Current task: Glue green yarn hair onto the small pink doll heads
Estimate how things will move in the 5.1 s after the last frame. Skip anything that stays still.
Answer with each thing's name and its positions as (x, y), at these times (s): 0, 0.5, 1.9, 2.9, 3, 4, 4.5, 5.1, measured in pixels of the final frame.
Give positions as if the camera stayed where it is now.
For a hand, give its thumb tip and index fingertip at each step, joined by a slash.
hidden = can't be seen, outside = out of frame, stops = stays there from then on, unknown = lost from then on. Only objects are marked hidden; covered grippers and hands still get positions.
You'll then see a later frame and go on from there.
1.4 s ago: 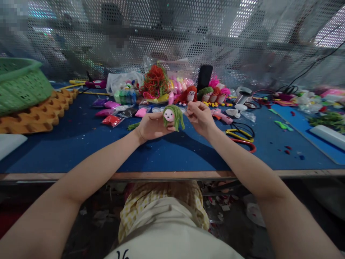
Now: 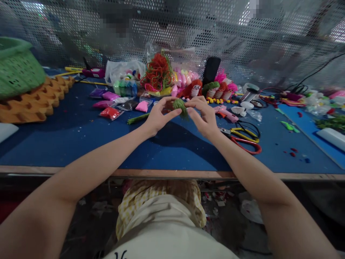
pink doll head with green yarn hair: (178, 106) (176, 104) (177, 104) (186, 104) (186, 103) (177, 109) (177, 118) (178, 125)
bundle of green yarn: (139, 119) (139, 119) (139, 119) (139, 119) (139, 119) (139, 119) (139, 119) (151, 113)
left hand: (183, 110)/(178, 101) (180, 108)/(174, 101) (182, 112)/(177, 96) (168, 99)/(169, 102) (170, 101)/(169, 104) (179, 108)/(173, 99) (181, 124)/(181, 99) (149, 119)/(146, 116)
right hand: (188, 108)/(182, 111) (192, 112)/(177, 101) (182, 112)/(181, 112) (193, 100)/(191, 101) (193, 101)/(191, 101) (189, 101)/(182, 108) (178, 116)/(179, 119) (180, 118)/(187, 122)

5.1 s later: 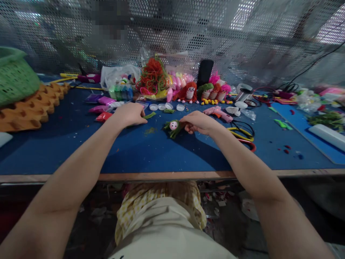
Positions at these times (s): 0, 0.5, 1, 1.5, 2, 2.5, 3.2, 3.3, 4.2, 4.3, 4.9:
bundle of green yarn: (147, 117) (161, 113) (172, 117) (173, 114) (168, 113) (168, 115) (176, 114) (176, 114) (170, 114) (169, 114) (155, 111)
left hand: (145, 123)/(142, 120) (168, 110)/(166, 113) (179, 118)/(176, 125) (178, 118)/(172, 126) (169, 105)/(172, 111) (169, 104)/(172, 112) (171, 114)/(170, 119) (171, 114)/(170, 120) (171, 115)/(175, 112) (171, 114)/(175, 111) (160, 110)/(162, 111)
right hand: (175, 121)/(182, 124) (176, 111)/(177, 115) (174, 113)/(175, 113) (176, 111)/(177, 111) (175, 110)/(176, 109) (173, 113)/(175, 113) (173, 116)/(168, 110) (174, 115)/(167, 110) (177, 114)/(176, 116) (177, 113)/(176, 115) (186, 99)/(187, 103)

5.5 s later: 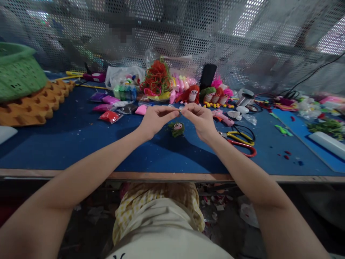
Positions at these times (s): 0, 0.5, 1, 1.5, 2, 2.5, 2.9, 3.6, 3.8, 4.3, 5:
bundle of green yarn: (168, 113) (167, 116) (167, 117) (167, 118) (170, 118) (171, 116) (172, 116) (172, 126) (172, 126) (175, 133) (174, 127)
left hand: (181, 114)/(180, 111) (182, 117)/(180, 116) (184, 119)/(181, 118) (185, 120)/(182, 121) (186, 122)/(181, 125) (185, 122)/(181, 125) (184, 122)/(181, 125) (183, 117)/(183, 119) (182, 118)/(181, 120) (185, 128)/(182, 130) (182, 118)/(179, 120)
right hand: (182, 111)/(182, 114) (183, 108)/(184, 111) (182, 111)/(183, 113) (181, 111)/(181, 113) (180, 110)/(181, 113) (178, 116)/(179, 116) (178, 114)/(178, 115) (179, 113)/(179, 114) (179, 113)/(176, 114) (181, 123)/(179, 125) (181, 114)/(178, 114)

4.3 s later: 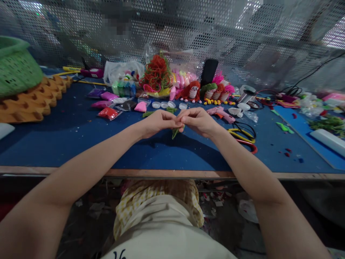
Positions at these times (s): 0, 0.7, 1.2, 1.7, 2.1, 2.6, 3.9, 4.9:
bundle of green yarn: (175, 129) (174, 124) (175, 125) (173, 124) (174, 128) (168, 117) (165, 111) (164, 112)
left hand: (184, 125)/(182, 127) (182, 115)/(179, 117) (179, 117)/(179, 119) (178, 117)/(177, 118) (179, 121)/(179, 123) (183, 113)/(180, 118) (167, 110)/(169, 110) (159, 112)/(158, 113)
right hand: (181, 120)/(179, 122) (181, 110)/(178, 111) (179, 113)/(177, 114) (178, 112)/(176, 113) (179, 117)/(177, 117) (184, 106)/(186, 109) (185, 104)/(189, 108) (186, 101)/(188, 105)

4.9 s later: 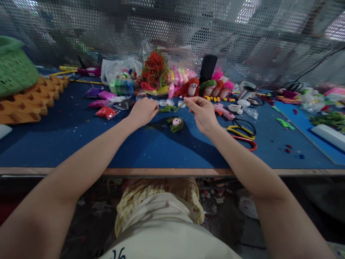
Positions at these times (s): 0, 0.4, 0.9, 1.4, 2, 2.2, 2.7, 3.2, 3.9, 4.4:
bundle of green yarn: (163, 110) (161, 109) (153, 109) (154, 115) (155, 118) (155, 120) stops
thin green yarn strands: (179, 107) (179, 107) (179, 108) (177, 111) (177, 112) (177, 112) (178, 113) (183, 115) hidden hidden
left hand: (157, 111)/(156, 111) (157, 107)/(155, 108) (158, 104)/(155, 109) (160, 102)/(159, 106) (156, 100)/(158, 105) (155, 99)/(157, 103) (152, 88)/(151, 95) (162, 94)/(160, 100) (168, 99)/(165, 106) (166, 96)/(164, 104)
right hand: (184, 98)/(186, 102) (185, 97)/(186, 102) (184, 97)/(186, 102) (181, 101)/(182, 104) (181, 101)/(182, 105) (181, 101)/(182, 106) (182, 101)/(183, 105) (181, 102)/(181, 105) (155, 138)/(155, 135) (155, 136)/(155, 133)

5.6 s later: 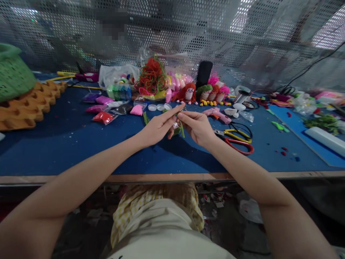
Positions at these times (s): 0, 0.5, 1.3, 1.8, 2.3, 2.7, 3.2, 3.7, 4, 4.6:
bundle of green yarn: (180, 127) (174, 126) (169, 124) (171, 131) (171, 132) (173, 134) (169, 132) (167, 136) (161, 133) (168, 124)
thin green yarn strands: (182, 130) hidden hidden hidden hidden hidden hidden (181, 132) (187, 111) (190, 116)
left hand: (179, 119)/(185, 107) (178, 118)/(178, 116) (177, 112)/(173, 110) (180, 118)/(176, 117) (179, 116)/(177, 114) (181, 115)/(179, 120) (179, 118)/(176, 118) (180, 125)/(176, 126) (180, 123)/(179, 124) (187, 127)/(186, 122)
right hand: (178, 115)/(177, 114) (172, 122)/(171, 122) (179, 115)/(179, 108) (178, 115)/(179, 114) (176, 118)/(175, 120) (177, 119)/(176, 118) (178, 118)/(178, 116) (175, 123)/(175, 123) (190, 104)/(188, 104) (190, 106)/(189, 106)

